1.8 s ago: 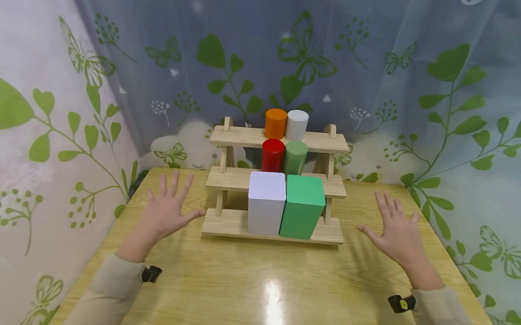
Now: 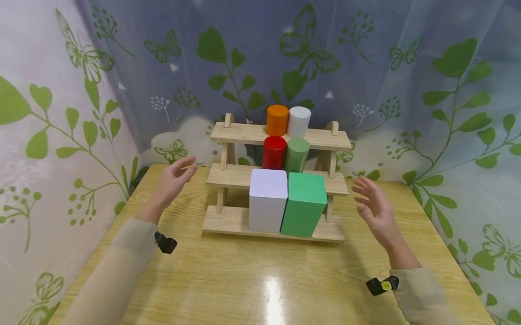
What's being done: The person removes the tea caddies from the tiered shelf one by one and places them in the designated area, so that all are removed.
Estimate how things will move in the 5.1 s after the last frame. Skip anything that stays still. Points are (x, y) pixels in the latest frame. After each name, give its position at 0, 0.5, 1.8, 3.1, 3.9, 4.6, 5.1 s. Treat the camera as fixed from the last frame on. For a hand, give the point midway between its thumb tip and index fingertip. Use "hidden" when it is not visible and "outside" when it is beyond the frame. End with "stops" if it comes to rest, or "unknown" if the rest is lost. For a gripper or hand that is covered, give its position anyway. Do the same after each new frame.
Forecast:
green rectangular tea tin: (304, 203) (304, 203) (305, 203) (314, 214) (319, 230) (300, 239) (282, 247)
left hand: (200, 162) (213, 166) (226, 180) stops
right hand: (353, 188) (337, 190) (318, 191) (324, 202) (330, 219) (311, 231) (292, 238)

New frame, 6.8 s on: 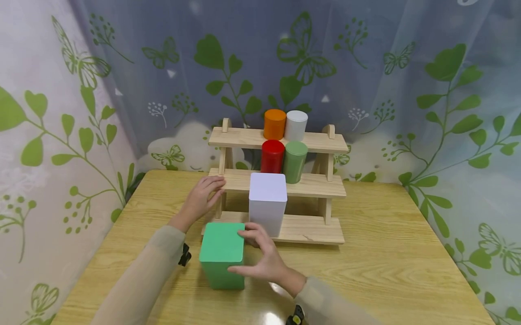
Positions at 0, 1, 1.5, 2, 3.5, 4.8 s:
right hand: (237, 247) (235, 248) (249, 238) (270, 224) (298, 197) (278, 188)

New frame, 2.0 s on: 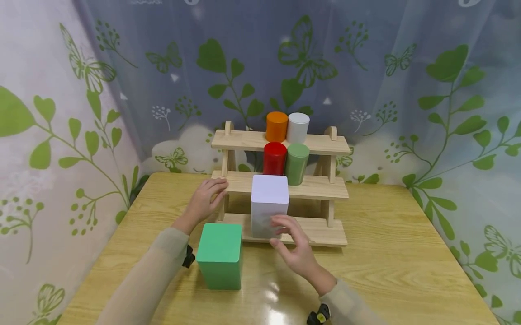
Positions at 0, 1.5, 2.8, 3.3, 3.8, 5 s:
white rectangular tea tin: (269, 206) (269, 206) (269, 206) (267, 208) (271, 216) (288, 228)
right hand: (272, 226) (300, 199) (280, 190) (279, 194) (282, 202) (300, 216)

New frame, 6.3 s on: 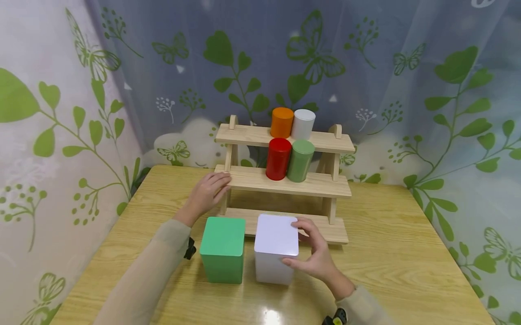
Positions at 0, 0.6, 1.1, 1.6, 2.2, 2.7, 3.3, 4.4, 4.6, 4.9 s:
white rectangular tea tin: (276, 247) (270, 251) stops
right hand: (287, 237) (280, 241) (278, 242) (279, 243) (289, 236) (301, 226) (314, 202) (313, 167) (311, 162) (309, 157)

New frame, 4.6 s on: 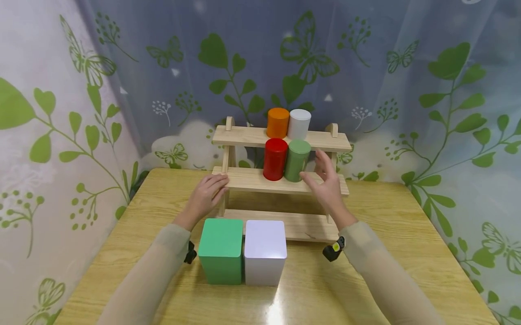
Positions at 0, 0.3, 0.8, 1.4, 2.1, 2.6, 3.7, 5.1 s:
light green cylindrical tea tin: (297, 161) (297, 161) (297, 160) (297, 161) (298, 161) (300, 164) (309, 174) (315, 215)
right hand: (307, 162) (305, 157) (301, 153) (298, 151) (298, 152) (302, 157) (312, 169) (320, 210)

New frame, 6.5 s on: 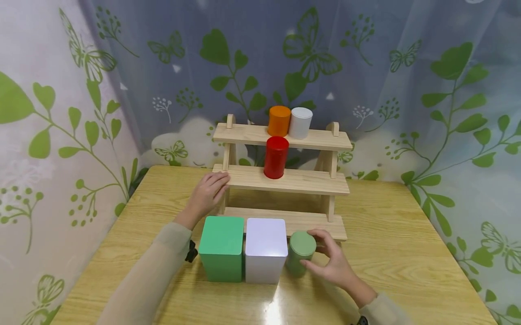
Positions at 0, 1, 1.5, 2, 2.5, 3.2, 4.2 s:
right hand: (304, 243) (300, 251) (301, 251) (309, 244) (316, 230) (315, 206) (299, 173)

